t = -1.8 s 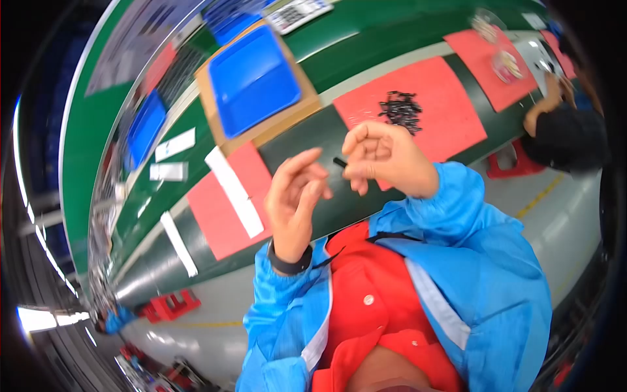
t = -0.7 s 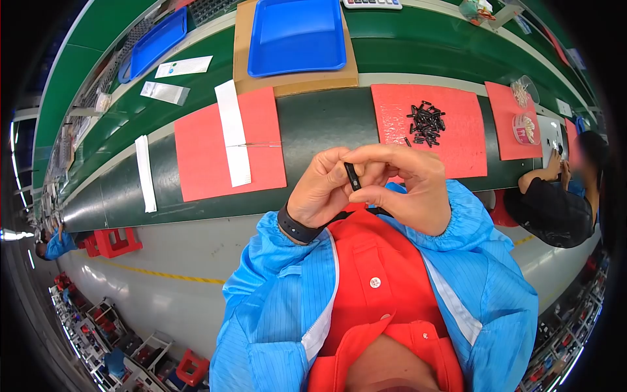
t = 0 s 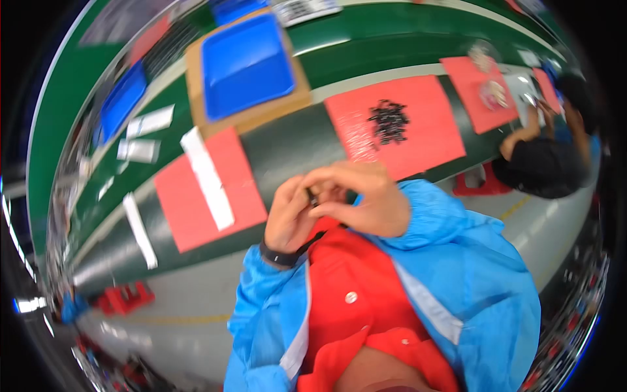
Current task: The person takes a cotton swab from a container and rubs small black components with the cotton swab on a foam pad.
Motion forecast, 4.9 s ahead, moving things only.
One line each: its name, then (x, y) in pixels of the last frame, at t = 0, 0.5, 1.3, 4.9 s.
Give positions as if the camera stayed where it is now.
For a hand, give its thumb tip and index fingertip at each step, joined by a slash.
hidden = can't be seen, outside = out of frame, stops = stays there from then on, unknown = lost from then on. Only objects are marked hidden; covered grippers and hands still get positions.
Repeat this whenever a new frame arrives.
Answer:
left hand: (302, 185)/(323, 177) (334, 200)/(340, 191) (282, 205)/(284, 194) unknown
right hand: (320, 211)/(307, 181) (420, 126)/(422, 116) (427, 112)/(427, 105) (117, 319)/(98, 315)

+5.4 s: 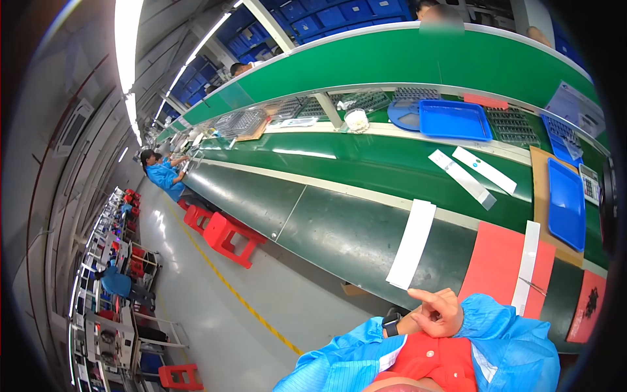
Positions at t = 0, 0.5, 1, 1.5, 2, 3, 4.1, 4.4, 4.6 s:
right hand: (415, 316)/(410, 292) (407, 302)/(407, 278) (412, 312)/(420, 300) (514, 311)/(517, 306) (538, 291)/(538, 287) (567, 240)/(566, 226) (523, 294)/(523, 291) (508, 305)/(508, 302) (498, 307)/(498, 302)

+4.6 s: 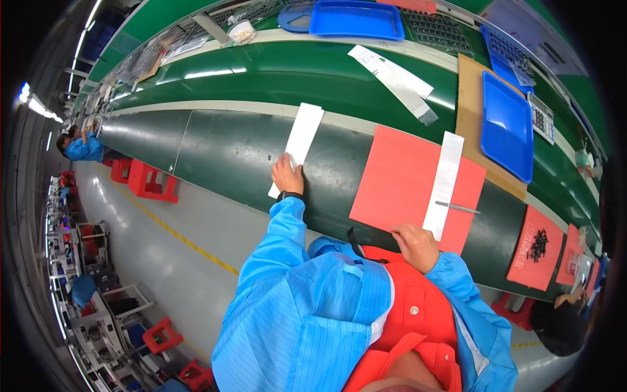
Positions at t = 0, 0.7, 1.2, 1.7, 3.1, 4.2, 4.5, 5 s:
red stool with purple cushion: hidden (392, 269) (400, 293) hidden hidden hidden hidden hidden
left hand: (301, 167)/(286, 153) (363, 196)/(365, 171) (357, 194)/(361, 176) (342, 181)/(344, 169) (332, 182)/(334, 174) (427, 346)/(422, 354) (427, 347)/(423, 348) (443, 325)/(446, 329)
right hand: (396, 235)/(396, 230) (346, 256)/(344, 255) (360, 275)/(359, 275) (398, 277)/(399, 275) (387, 266)/(390, 261) (484, 342)/(481, 343) (492, 344)/(488, 343) (465, 295)/(468, 289)

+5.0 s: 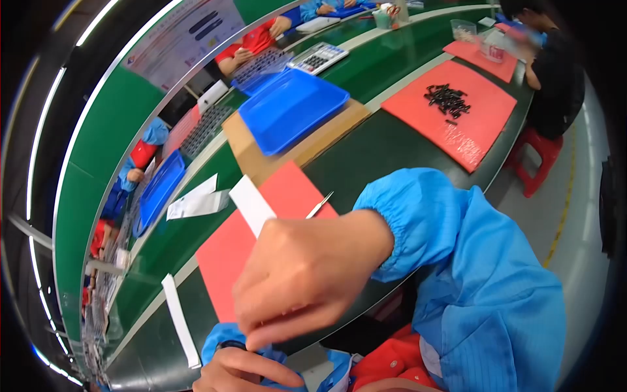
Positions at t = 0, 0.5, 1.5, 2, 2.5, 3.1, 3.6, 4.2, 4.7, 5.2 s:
left hand: outside (222, 285)/(212, 268) (322, 282)/(327, 259) (272, 263)/(275, 249) (242, 269)/(242, 261) (243, 271)/(244, 265) (243, 270)/(244, 263) (255, 277)/(247, 260) (255, 277)/(247, 260) (258, 275)/(253, 257)
right hand: (258, 339)/(263, 321) (326, 310)/(326, 298) (319, 303)/(319, 302) (329, 297)/(330, 300) outside outside outside outside/(408, 385) outside (320, 221)/(336, 255)

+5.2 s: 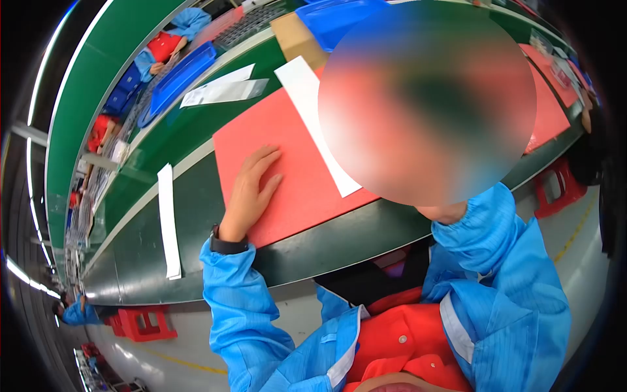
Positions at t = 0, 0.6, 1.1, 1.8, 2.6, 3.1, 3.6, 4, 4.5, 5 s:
cotton swab: hidden hidden hidden hidden hidden hidden (508, 6) (462, 38) hidden hidden
left hand: (281, 179)/(282, 154) (276, 186)/(280, 159) (278, 188)/(284, 158) (467, 21)/(464, 16) (465, 32)/(461, 24) (426, 34)/(423, 44) (492, 14)/(484, 3) (453, 47)/(449, 44) (297, 144)/(296, 140) (303, 162)/(303, 157)
right hand: (416, 119)/(424, 167) (399, 184)/(398, 177) (529, 130)/(527, 132) unknown

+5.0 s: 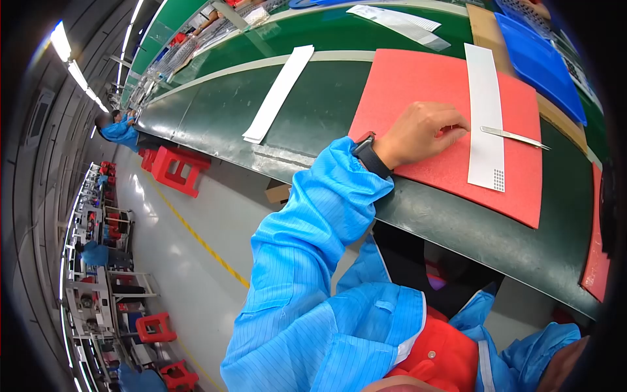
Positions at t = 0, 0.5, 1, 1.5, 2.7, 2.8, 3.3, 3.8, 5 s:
cotton swab: hidden hidden hidden hidden hidden hidden (535, 247) (527, 233) hidden
left hand: (460, 132)/(464, 128) (462, 137)/(463, 133) (463, 141)/(467, 135) (463, 141)/(467, 136) (465, 143)/(469, 137) (466, 144)/(470, 138) (499, 186)/(511, 174) (508, 237)/(521, 216) (482, 183)/(485, 177)

